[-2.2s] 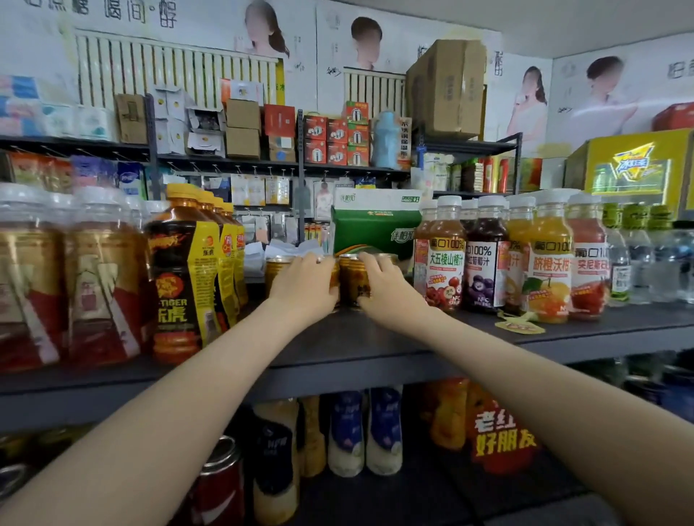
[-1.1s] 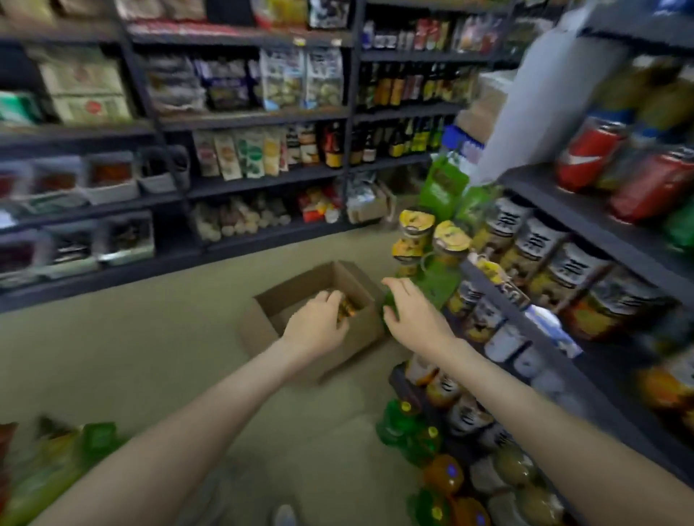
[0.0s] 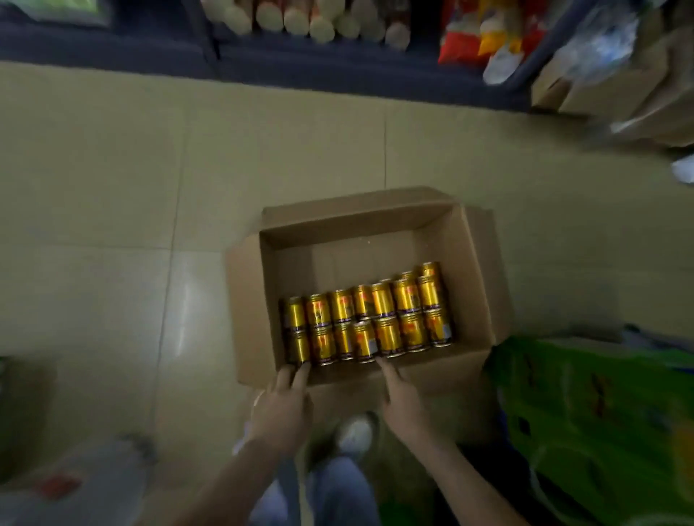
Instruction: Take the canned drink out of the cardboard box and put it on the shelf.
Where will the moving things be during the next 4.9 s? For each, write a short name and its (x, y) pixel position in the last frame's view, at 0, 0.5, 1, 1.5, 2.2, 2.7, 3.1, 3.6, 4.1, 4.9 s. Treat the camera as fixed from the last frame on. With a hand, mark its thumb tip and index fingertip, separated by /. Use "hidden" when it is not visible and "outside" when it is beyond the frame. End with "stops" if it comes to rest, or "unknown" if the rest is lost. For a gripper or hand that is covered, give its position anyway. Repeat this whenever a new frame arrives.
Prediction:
gold Red Bull can: (365, 339) (358, 335) (342, 329) (317, 332) hidden hidden hidden hidden hidden hidden
left hand: (307, 394)/(307, 354) (324, 361)/(318, 335) (354, 337)/(332, 308) (330, 337)/(303, 311) unknown
right hand: (381, 390)/(379, 349) (349, 351)/(347, 318) (354, 310)/(364, 293) (356, 305)/(386, 287) unknown

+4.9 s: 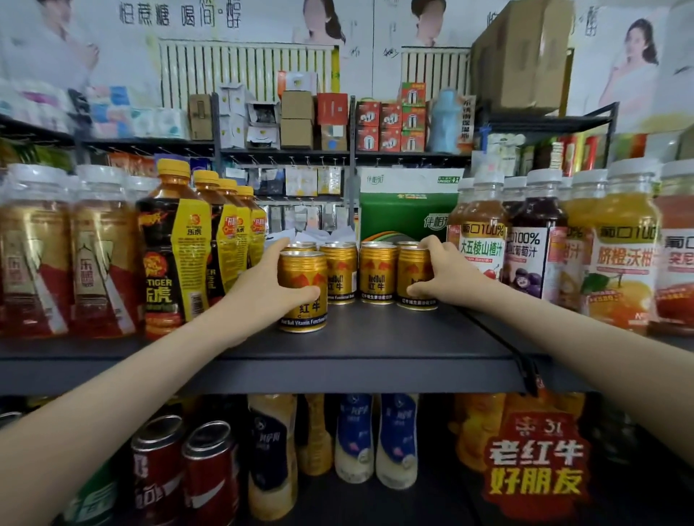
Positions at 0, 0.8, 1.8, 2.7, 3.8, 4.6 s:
gold Red Bull can: (303, 291) (292, 288) (282, 279) hidden hidden hidden
left hand: (324, 284)/(294, 230) (278, 277)/(275, 227) (192, 291)/(179, 220) outside unknown
right hand: (404, 289)/(416, 247) (351, 255)/(363, 209) (258, 296)/(292, 235) outside outside outside

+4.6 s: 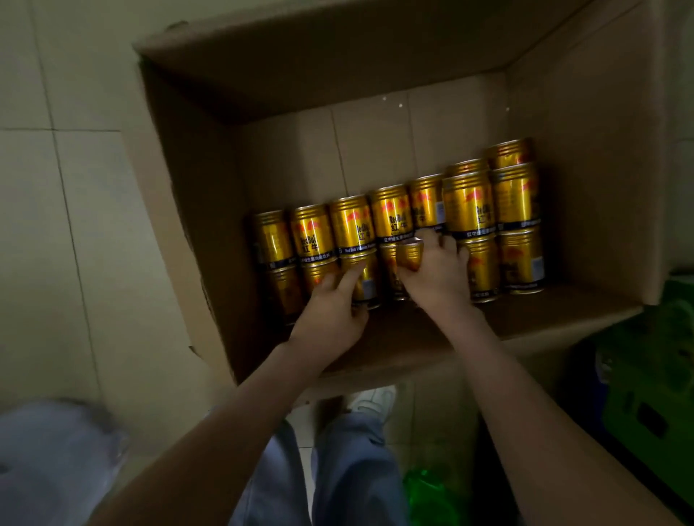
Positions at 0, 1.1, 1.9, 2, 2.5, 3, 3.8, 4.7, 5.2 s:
gold Red Bull can: (419, 266) (342, 253) hidden hidden hidden hidden hidden hidden hidden
gold Red Bull can: (470, 205) (454, 203) hidden hidden hidden hidden hidden hidden hidden
left hand: (365, 305)/(363, 252) (367, 281)/(327, 226) unknown
right hand: (397, 267)/(418, 230) (432, 218)/(492, 177) unknown

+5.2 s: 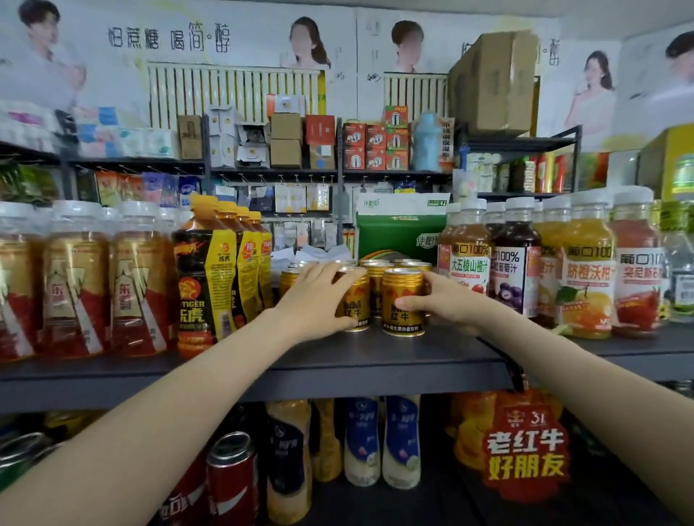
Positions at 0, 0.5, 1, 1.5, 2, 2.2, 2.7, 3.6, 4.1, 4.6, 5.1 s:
gold Red Bull can: (403, 302) (390, 297) stops
left hand: (361, 317)/(365, 261) (352, 308)/(362, 257) (350, 309)/(360, 259) (207, 522)/(201, 462) unknown
right hand: (392, 305)/(394, 284) (385, 295)/(397, 259) (380, 299)/(395, 256) (225, 520)/(225, 463) unknown

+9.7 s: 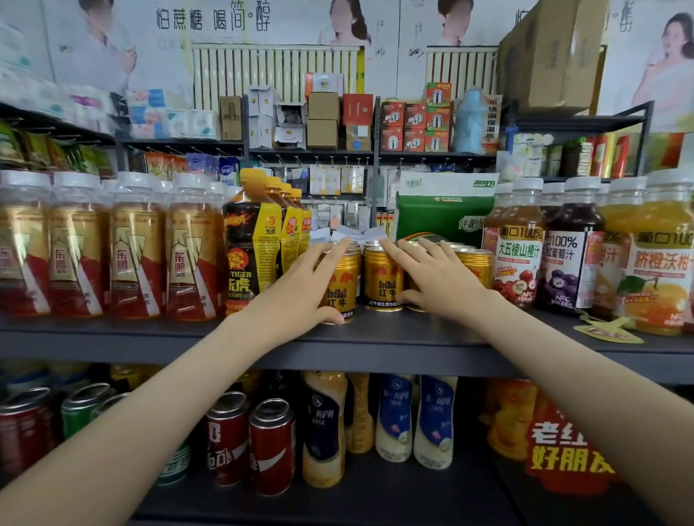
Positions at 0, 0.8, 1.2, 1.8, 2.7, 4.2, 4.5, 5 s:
gold Red Bull can: (337, 284) (340, 287) (343, 284) (340, 309) hidden hidden hidden hidden
left hand: (350, 316)/(347, 233) (354, 313)/(357, 241) (354, 315)/(361, 241) outside unknown
right hand: (394, 293)/(383, 232) (414, 298)/(403, 238) (413, 292)/(409, 236) outside/(213, 502) unknown

